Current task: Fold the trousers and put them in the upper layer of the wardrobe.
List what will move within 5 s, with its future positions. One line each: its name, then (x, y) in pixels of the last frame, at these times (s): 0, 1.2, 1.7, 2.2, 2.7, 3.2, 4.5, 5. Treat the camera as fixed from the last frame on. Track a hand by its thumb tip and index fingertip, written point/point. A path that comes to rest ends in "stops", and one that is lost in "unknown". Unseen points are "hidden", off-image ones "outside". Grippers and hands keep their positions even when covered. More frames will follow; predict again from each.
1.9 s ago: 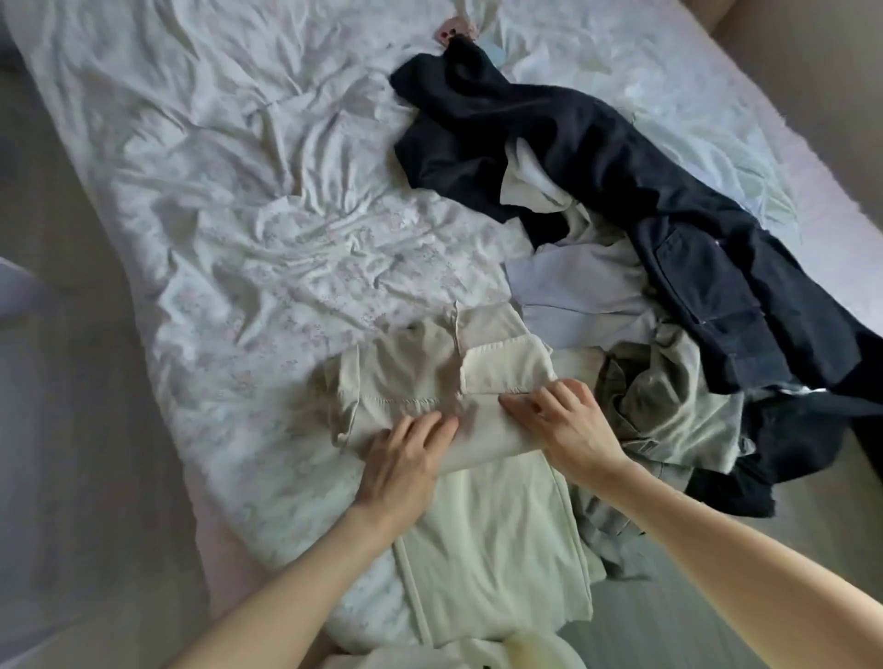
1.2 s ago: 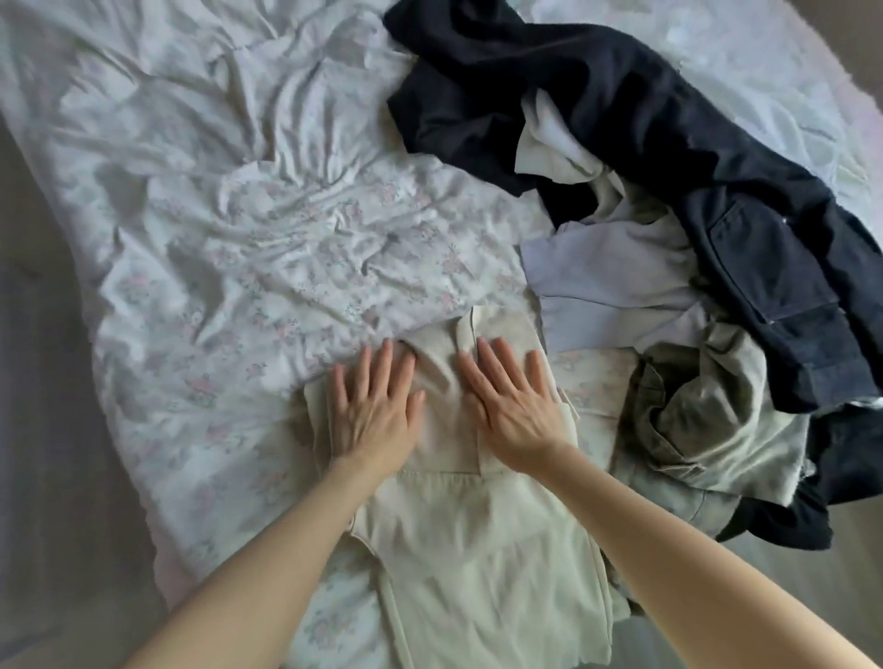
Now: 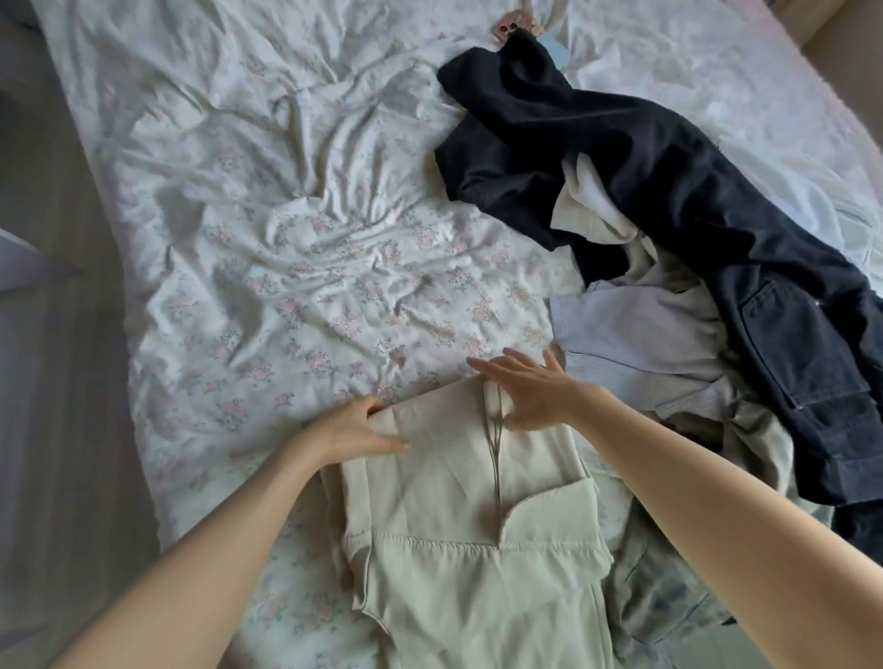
beige cargo trousers: (476, 531) (454, 466) (447, 463) (447, 461) stops
left hand: (412, 444)/(388, 409) (351, 510)/(384, 499) (370, 460)/(374, 449) (372, 340)/(356, 367) (322, 346)/(323, 337) (429, 439)/(423, 428) (394, 430)/(330, 393) (395, 431)/(333, 373)
right hand: (497, 417)/(468, 358) (558, 503)/(551, 457) (534, 486)/(531, 462) (528, 343)/(530, 359) (541, 340)/(541, 349) (485, 452)/(475, 425) (521, 424)/(545, 392) (500, 427)/(553, 382)

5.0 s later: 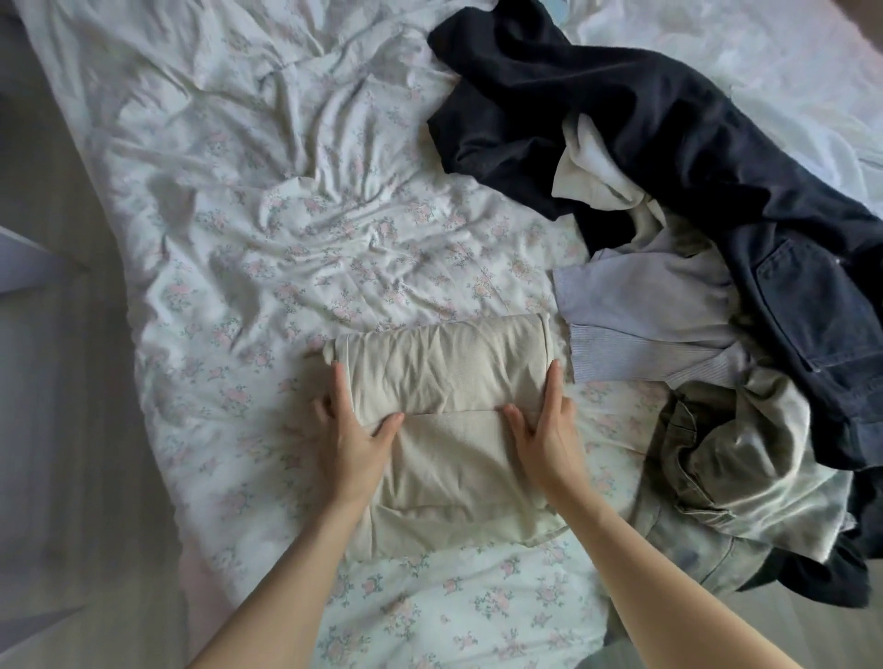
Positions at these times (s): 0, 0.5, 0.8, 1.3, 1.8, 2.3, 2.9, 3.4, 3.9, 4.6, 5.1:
beige cargo trousers: (448, 435) (370, 430) outside hidden hidden hidden hidden hidden hidden hidden hidden
left hand: (397, 411)/(332, 355) (310, 434)/(260, 370) outside unknown
right hand: (503, 403)/(557, 356) (433, 405)/(458, 330) (110, 440)/(76, 319) unknown

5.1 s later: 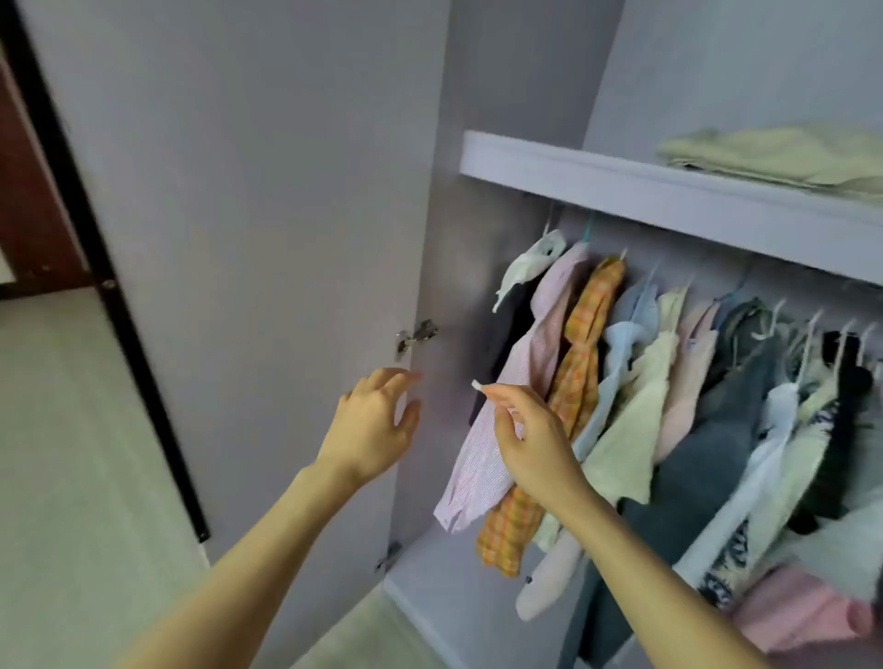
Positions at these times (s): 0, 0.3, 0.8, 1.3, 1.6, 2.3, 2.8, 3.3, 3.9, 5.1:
left hand: (415, 396)/(421, 367) (88, 616)/(99, 585) outside outside unknown
right hand: (497, 409)/(478, 390) (190, 582)/(173, 590) outside outside unknown

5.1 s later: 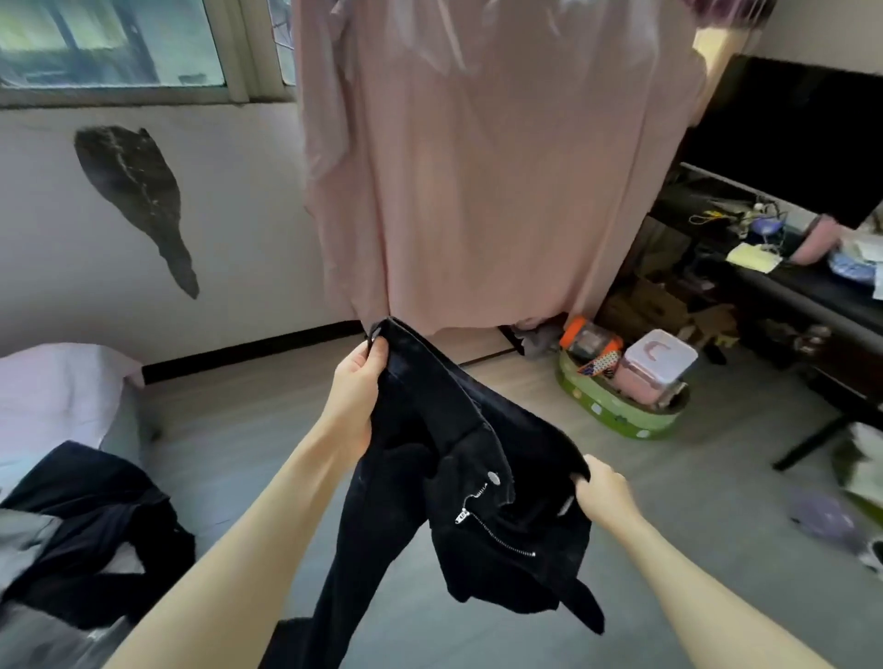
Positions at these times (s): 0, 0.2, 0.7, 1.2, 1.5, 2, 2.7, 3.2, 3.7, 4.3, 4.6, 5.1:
black jeans: (448, 483) (464, 489) (479, 491) (390, 484) (377, 509) (359, 518) (385, 476) (375, 458) (400, 463) (332, 505) (245, 546) outside
left hand: (384, 333)/(410, 341) (394, 376)/(414, 378) (428, 417)/(450, 424) (329, 396)/(345, 381) (329, 448)/(352, 446) (340, 431)/(359, 427) (380, 369)/(398, 367) (344, 339)/(362, 321) (371, 372)/(376, 360) (298, 414)/(279, 357) (142, 473)/(112, 436) unknown
right hand: (578, 472)/(568, 476) (627, 433)/(607, 418) (608, 387)/(583, 375) (600, 422)/(575, 419) (550, 386)/(549, 408) (423, 397)/(412, 368) (434, 447)/(432, 409) (456, 364)/(452, 359) (464, 373)/(461, 334) (394, 414)/(391, 394) (271, 402)/(251, 380) outside

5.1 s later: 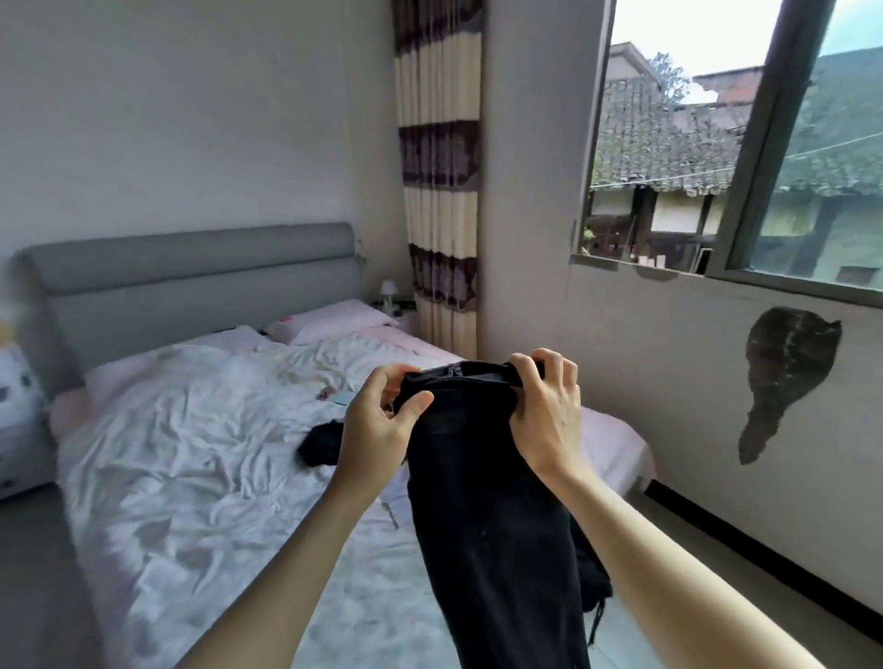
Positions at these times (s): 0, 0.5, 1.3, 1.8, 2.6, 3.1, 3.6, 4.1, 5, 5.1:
black jeans: (490, 524) (331, 462) (361, 553) (359, 557) (368, 560) (371, 552) (367, 553) (365, 562) (354, 563) (353, 565)
left hand: (429, 392)/(425, 373) (272, 388)/(267, 380) (320, 585)/(314, 589) (360, 604)/(357, 610) (369, 614)/(376, 608) (370, 585)/(374, 578) (343, 595)/(362, 592) (312, 636)/(334, 631) (312, 545)/(295, 559) (310, 537)/(292, 553)
right hand: (528, 399)/(512, 364) (334, 384)/(327, 371) (365, 629)/(374, 615) outside/(421, 656) outside (452, 657)/(447, 653) outside/(444, 665) outside (410, 557)/(420, 553) (406, 553)/(415, 543)

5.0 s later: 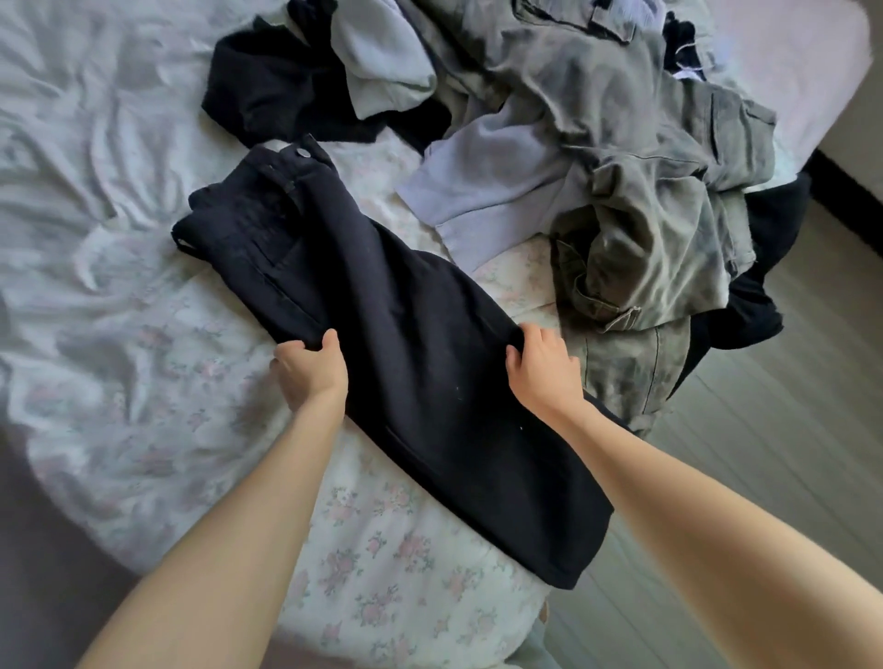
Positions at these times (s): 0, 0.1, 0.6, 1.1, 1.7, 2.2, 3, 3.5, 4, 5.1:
black jeans: (407, 352) (407, 355) (414, 345) (403, 334) (391, 322) (392, 339) (438, 382) (357, 316) (337, 277) (473, 416)
left hand: (323, 332)/(299, 351) (313, 318)/(289, 340) (281, 305)/(274, 318) (242, 248)/(237, 284) (200, 271)/(180, 262) (410, 440)/(404, 389) (432, 446)/(438, 419) (275, 261)/(235, 228) (264, 228)/(226, 202) (440, 429)/(445, 409)
right hand: (513, 346)/(524, 329) (506, 340)/(515, 317) (375, 411)/(363, 369) (330, 370)/(322, 332) (317, 387)/(306, 341) (468, 530)/(450, 481) (529, 459)/(507, 424) (336, 264)/(314, 224) (284, 202)/(264, 178) (523, 387)/(485, 363)

